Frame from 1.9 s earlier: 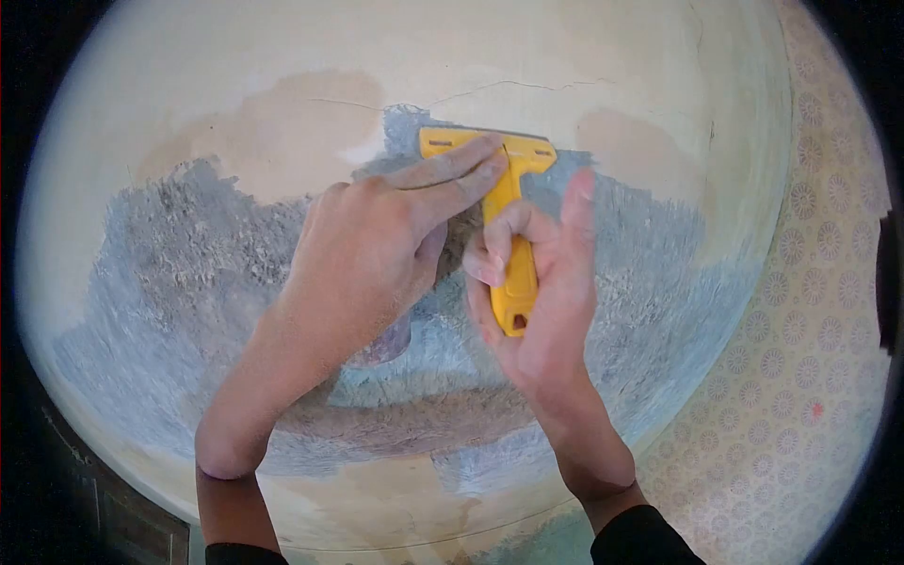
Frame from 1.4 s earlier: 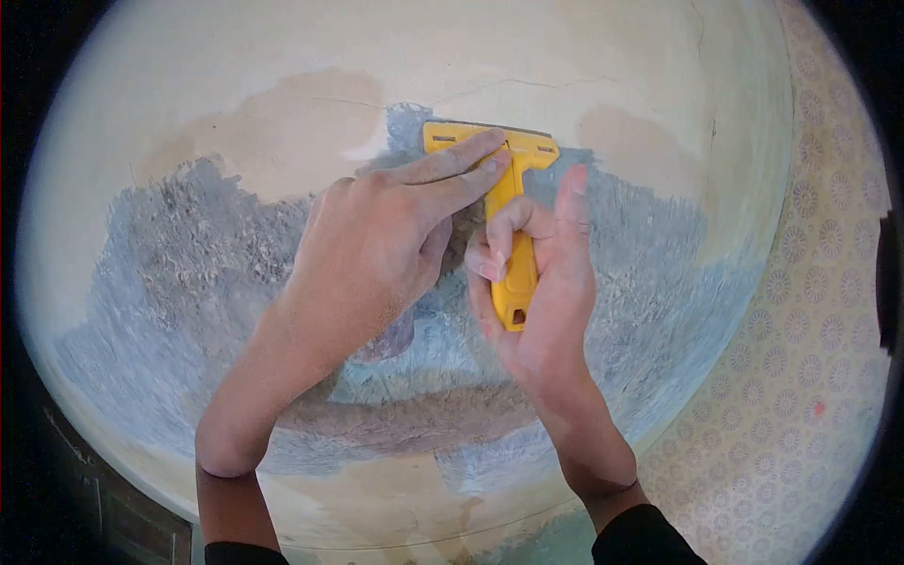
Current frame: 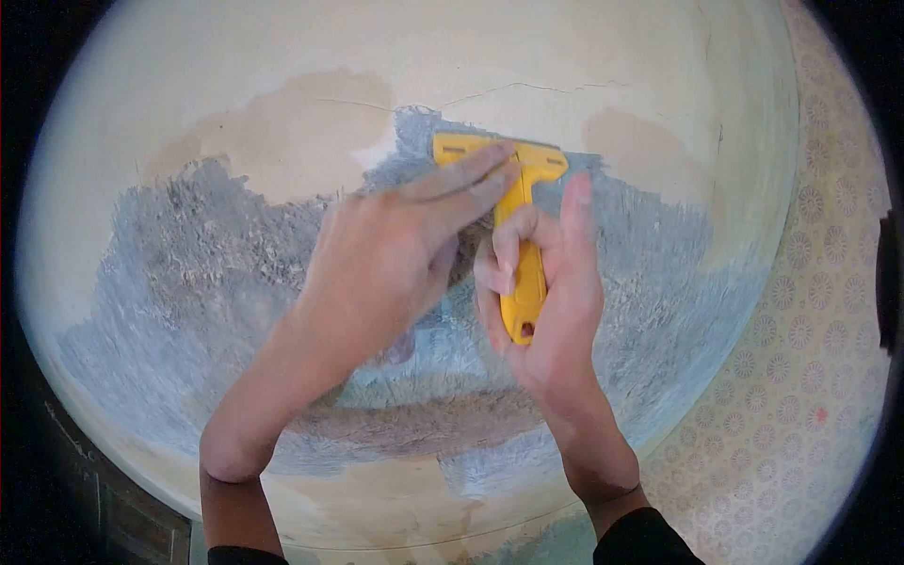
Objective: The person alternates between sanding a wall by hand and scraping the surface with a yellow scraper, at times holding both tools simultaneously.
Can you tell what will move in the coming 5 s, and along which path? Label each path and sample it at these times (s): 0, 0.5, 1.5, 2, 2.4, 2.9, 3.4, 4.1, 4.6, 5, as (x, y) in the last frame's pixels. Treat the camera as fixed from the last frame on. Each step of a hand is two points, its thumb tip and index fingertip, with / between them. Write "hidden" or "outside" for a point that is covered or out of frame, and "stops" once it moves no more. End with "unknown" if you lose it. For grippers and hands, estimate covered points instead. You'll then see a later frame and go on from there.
yellow scraper: (514, 205) (513, 196) (538, 320) (557, 554) outside outside outside outside outside outside
piece of sandpaper: (397, 346) (399, 347) (439, 403) outside outside hidden hidden hidden outside outside
left hand: (444, 229)/(506, 170) (451, 227)/(508, 167) (461, 364)/(491, 311) outside outside outside outside unknown
right hand: (608, 178)/(517, 257) (608, 180)/(512, 262) (581, 360)/(536, 399) outside outside outside unknown

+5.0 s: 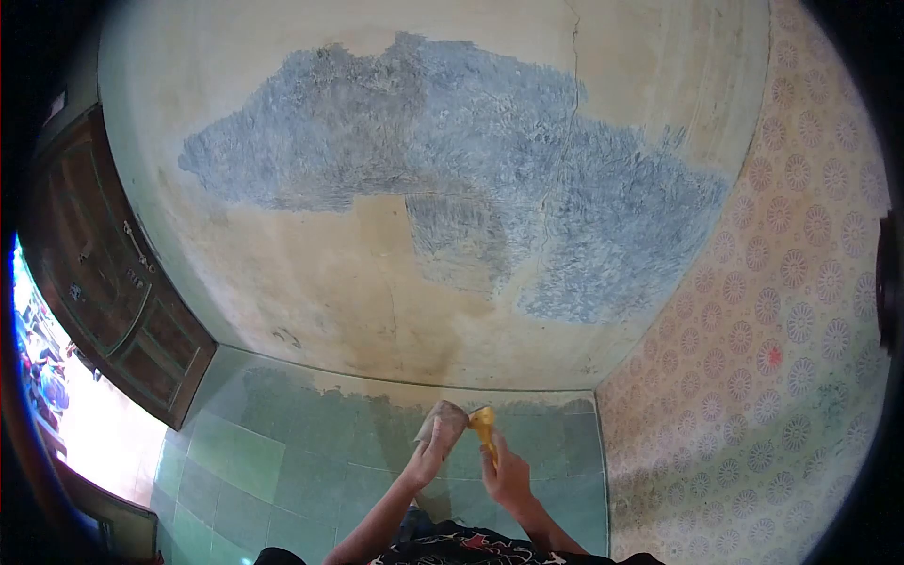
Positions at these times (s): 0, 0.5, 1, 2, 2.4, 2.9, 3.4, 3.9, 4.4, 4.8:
yellow scraper: (486, 431) (461, 465) (469, 461) (485, 443) (459, 474) (467, 471) (484, 425) (450, 352) (461, 302) (460, 279)
piece of sandpaper: (442, 424) (434, 433) (441, 432) (434, 449) (437, 447) (439, 438) (445, 418) (389, 249) (437, 55) (410, 33)
left hand: (438, 420)/(451, 409) (423, 426)/(445, 416) (443, 436)/(453, 424) (428, 449)/(444, 435) (429, 443)/(452, 431) (440, 438)/(455, 434) (436, 411)/(448, 402) (390, 249)/(400, 237) (439, 51)/(437, 28) (430, 53)/(436, 31)
right hand: (483, 454)/(494, 430) (473, 477)/(463, 468) (473, 478)/(474, 458) (484, 462)/(491, 447) (475, 488)/(469, 478) (482, 482)/(478, 471) (489, 438)/(491, 429) (458, 359)/(457, 360) (464, 309)/(466, 309) (464, 287)/(466, 288)

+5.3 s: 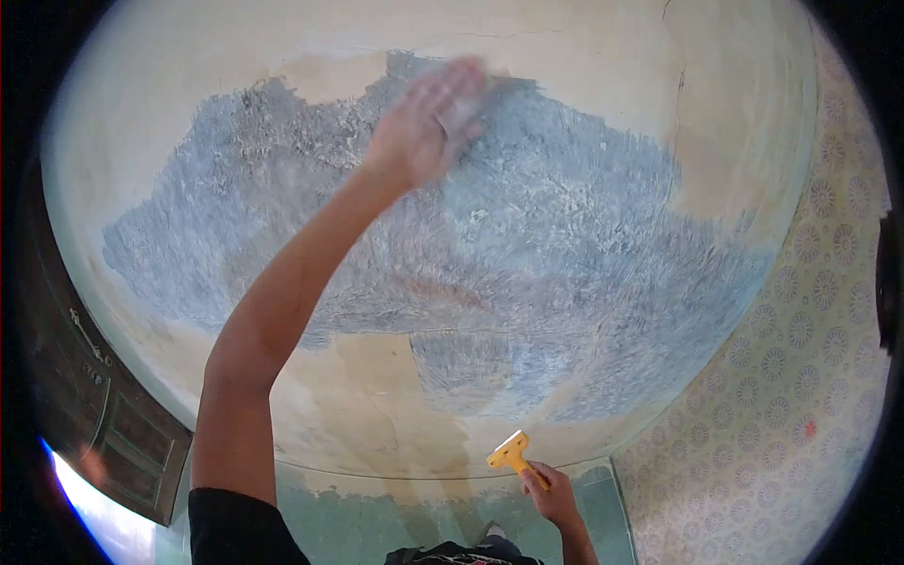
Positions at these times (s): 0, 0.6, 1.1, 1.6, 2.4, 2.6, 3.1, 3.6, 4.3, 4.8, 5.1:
yellow scraper: (516, 459) (521, 432) (502, 54) (501, 48) (500, 33) (502, 36) (503, 40) (505, 36) stops
piece of sandpaper: (463, 102) (466, 145) (431, 118) (420, 77) (389, 79) (376, 58) (401, 62) (457, 87) (440, 86) (455, 98) (463, 124)
left hand: (480, 118)/(484, 67) (479, 155)/(492, 106) (444, 126)/(455, 82) (437, 120)/(447, 78) (400, 100)/(398, 64) (411, 89)/(415, 54) (432, 86)/(424, 43) (473, 103)/(491, 65) (434, 103)/(458, 63) (447, 124)/(478, 85) (460, 128)/(485, 88)
right hand: (525, 473)/(523, 467) (527, 446)/(529, 439) (532, 72)/(545, 56) (521, 65)/(537, 47) (523, 62)/(547, 46) stops

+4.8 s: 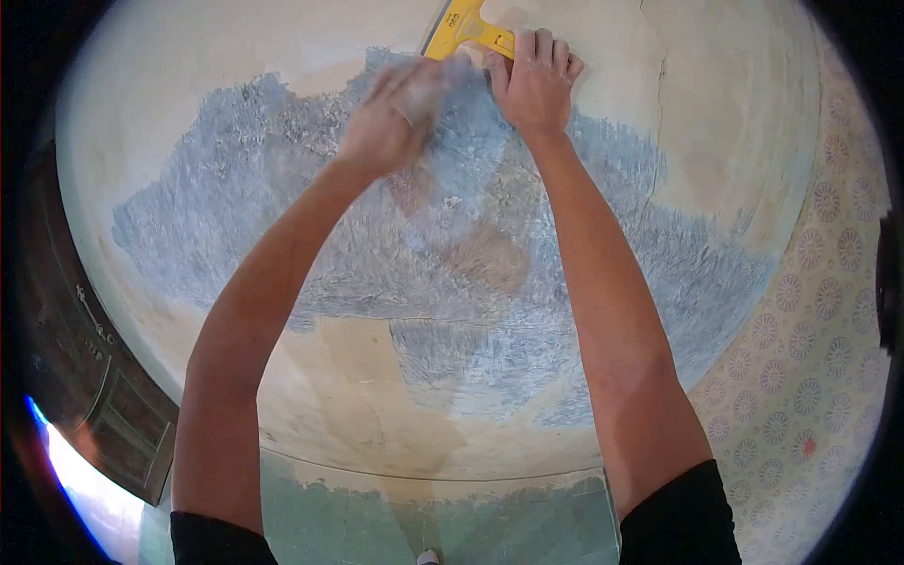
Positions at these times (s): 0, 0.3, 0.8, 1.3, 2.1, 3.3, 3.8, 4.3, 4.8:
yellow scraper: (473, 30) (475, 26) (475, 28) (474, 26) (496, 505) (395, 451) (427, 398) (445, 273) (482, 152)
piece of sandpaper: (427, 89) (432, 113) (423, 105) (409, 82) (379, 545) (356, 465) (359, 415) (374, 284) (401, 141)
left hand: (420, 114)/(448, 77) (429, 116)/(452, 78) (424, 109)/(439, 66) (395, 98)/(411, 48) (390, 549)/(393, 538) (375, 483)/(393, 460) (368, 413)/(386, 390) (408, 330)/(428, 288) (443, 191)/(474, 135)
right hand: (493, 53)/(518, 38) (490, 51)/(518, 36) (491, 52)/(519, 37) (492, 51)/(518, 36) (482, 514)/(484, 528) (384, 467)/(397, 461) (420, 417)/(435, 408) (448, 294)/(439, 300) (503, 135)/(473, 160)

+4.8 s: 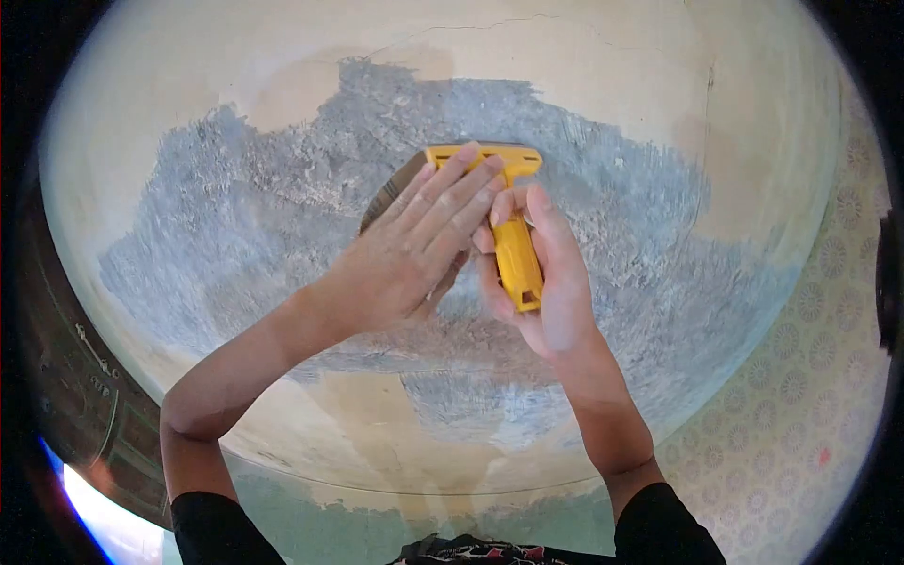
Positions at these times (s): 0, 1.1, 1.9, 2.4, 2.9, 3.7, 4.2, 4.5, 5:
yellow scraper: (510, 209) (464, 139) (464, 137) stops
piece of sandpaper: (395, 195) (370, 127) (364, 120) (367, 124) (363, 122) stops
left hand: (458, 257)/(498, 184) (413, 201)/(462, 128) (405, 194)/(464, 119) (413, 197)/(467, 123) (417, 192)/(467, 118) (413, 194)/(466, 118) (414, 195)/(468, 117) (415, 191)/(466, 113) (409, 193)/(461, 112)
right hand: (542, 191)/(499, 225) (576, 157)/(455, 175) (585, 145)/(458, 176) (583, 130)/(463, 167) (580, 123)/(461, 163) (582, 125)/(465, 167) (585, 125)/(470, 171) (576, 117)/(465, 170) (567, 115)/(462, 173)

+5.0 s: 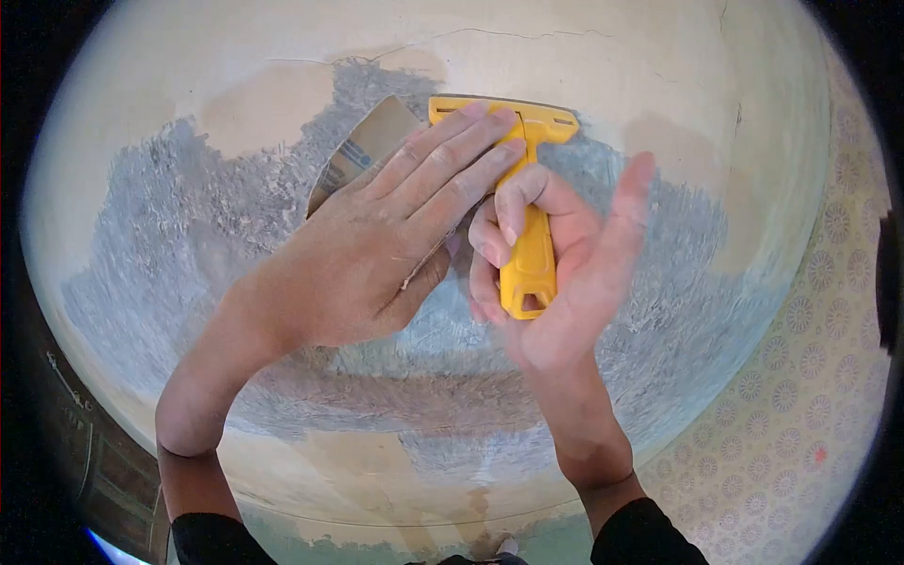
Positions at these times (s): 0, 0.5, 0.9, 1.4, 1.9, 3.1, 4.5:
right hand: (656, 171)/(517, 235) (652, 172)/(519, 239) (650, 183)/(522, 238) (663, 177)/(526, 230) (659, 174)/(526, 231) (664, 169)/(525, 234) (684, 158)/(542, 224)

